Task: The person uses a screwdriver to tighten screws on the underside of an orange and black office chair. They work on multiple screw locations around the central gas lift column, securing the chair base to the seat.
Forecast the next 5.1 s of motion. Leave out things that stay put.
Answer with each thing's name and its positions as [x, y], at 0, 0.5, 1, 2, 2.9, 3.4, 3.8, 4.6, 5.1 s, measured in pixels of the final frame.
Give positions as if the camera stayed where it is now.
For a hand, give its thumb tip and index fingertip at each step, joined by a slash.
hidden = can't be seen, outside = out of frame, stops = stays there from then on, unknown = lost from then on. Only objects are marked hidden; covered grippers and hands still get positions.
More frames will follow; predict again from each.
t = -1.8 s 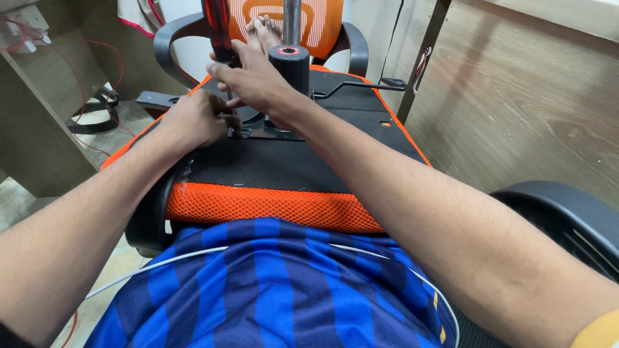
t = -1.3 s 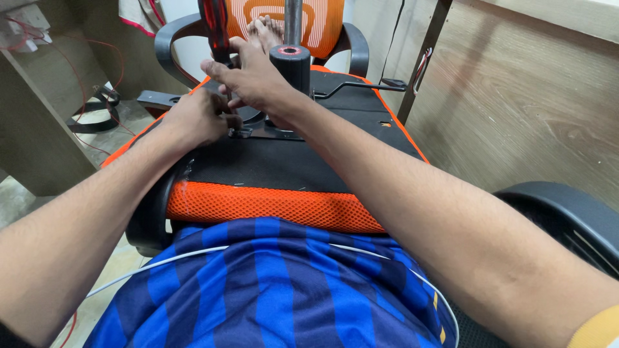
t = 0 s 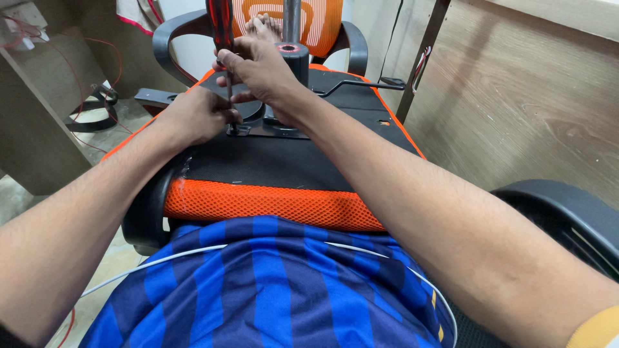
right hand: [218, 52]/[218, 59] [212, 57]/[212, 58] [207, 58]/[209, 53] [216, 60]/[223, 54] [220, 49]/[221, 44] stops

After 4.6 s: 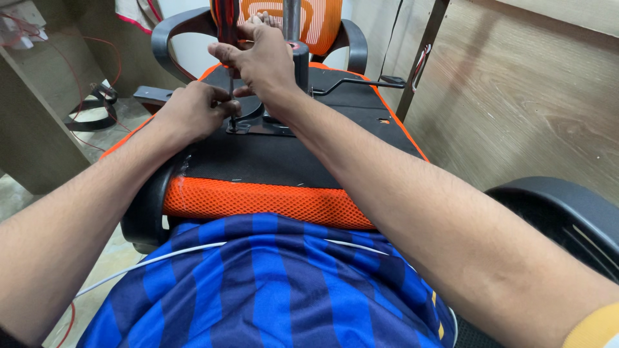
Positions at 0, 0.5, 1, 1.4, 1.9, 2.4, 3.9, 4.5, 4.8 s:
red and black screwdriver: [227, 38] [228, 38] [228, 38] [232, 38] [259, 16] [345, 53] [343, 42] [347, 42] [357, 42]
left hand: [237, 107]/[235, 109] [235, 107]/[235, 113] [236, 109]/[232, 108] [239, 108]/[234, 107] [258, 112]/[236, 109] [253, 119]/[240, 122] [312, 129]/[321, 135] stops
right hand: [216, 47]/[224, 38] [217, 52]/[219, 39] [223, 49]/[228, 33] [224, 48]/[227, 35] [256, 21]/[247, 28] [340, 52]/[333, 60] [337, 50]/[330, 49] [328, 32]/[330, 59] [339, 35]/[345, 61]

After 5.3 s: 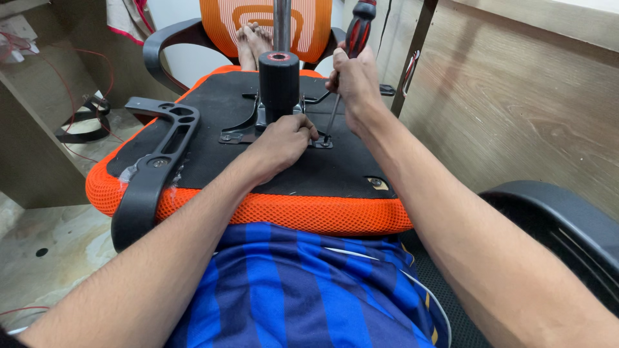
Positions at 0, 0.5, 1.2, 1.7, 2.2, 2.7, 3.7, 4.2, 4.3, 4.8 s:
red and black screwdriver: [353, 50] [343, 43] [345, 49] [334, 44] [330, 40] [335, 53] [332, 56] [330, 56] [328, 58] [335, 57]
right hand: [339, 54]/[341, 51] [319, 37]/[331, 60] [325, 33]/[341, 39] [313, 30]/[330, 38] [318, 37]/[321, 45] [322, 51]/[337, 47] [336, 61]/[327, 62] [333, 62]/[328, 64] [337, 61]/[319, 65] [339, 67]/[335, 65]

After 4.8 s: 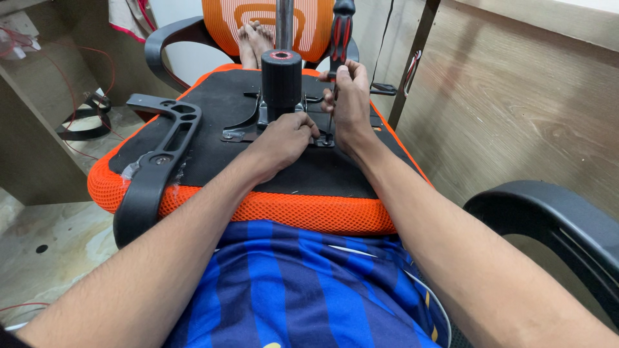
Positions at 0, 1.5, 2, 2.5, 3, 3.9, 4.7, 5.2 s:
red and black screwdriver: [338, 56] [329, 52] [333, 56] [331, 54] [331, 55] [328, 58] [323, 59] [345, 57]
left hand: [305, 131]/[316, 138] [305, 131]/[317, 137] [304, 133]/[316, 138] [304, 132]/[315, 139] [303, 132]/[315, 139] [309, 127]/[315, 137] [316, 149]/[319, 134] [318, 148]/[321, 138]
right hand: [341, 66]/[337, 63] [327, 61]/[326, 69] [322, 67]/[333, 69] [329, 66]/[332, 70] [332, 70]/[332, 71] [316, 77]/[331, 70] [334, 75]/[321, 75] [346, 67]/[333, 69]

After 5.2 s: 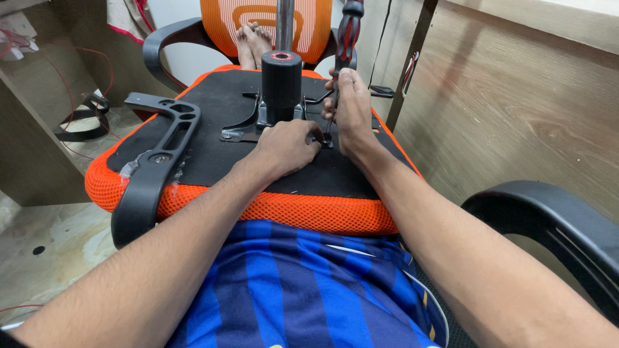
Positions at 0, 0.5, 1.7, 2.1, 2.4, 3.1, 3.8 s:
red and black screwdriver: [343, 58] [335, 59] [336, 58] [318, 57] [328, 57] stops
left hand: [317, 148]/[319, 138] [317, 149]/[319, 134] [321, 143]/[314, 136] [323, 144]/[315, 136] stops
right hand: [344, 67]/[331, 70] [340, 66]/[328, 73] [334, 72]/[339, 67] [322, 71]/[316, 74] [331, 70]/[320, 76] [331, 71]/[327, 68] [322, 72]/[332, 69]

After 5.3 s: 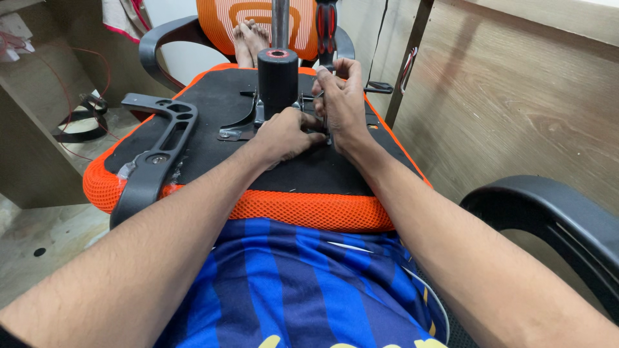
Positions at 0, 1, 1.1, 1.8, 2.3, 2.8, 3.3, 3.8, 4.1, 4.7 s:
red and black screwdriver: [326, 54] [325, 54] [328, 55] [331, 55] [322, 56] [321, 56] [323, 56] [339, 57] [335, 57] [327, 55]
right hand: [320, 68]/[330, 64] [324, 66]/[319, 68] [319, 68]/[328, 64] [327, 67]/[333, 62] [321, 66]/[323, 66] [324, 66]/[321, 62] [313, 73]/[327, 63] [331, 68]/[333, 65] [326, 67]/[335, 62] [332, 64]/[321, 64]

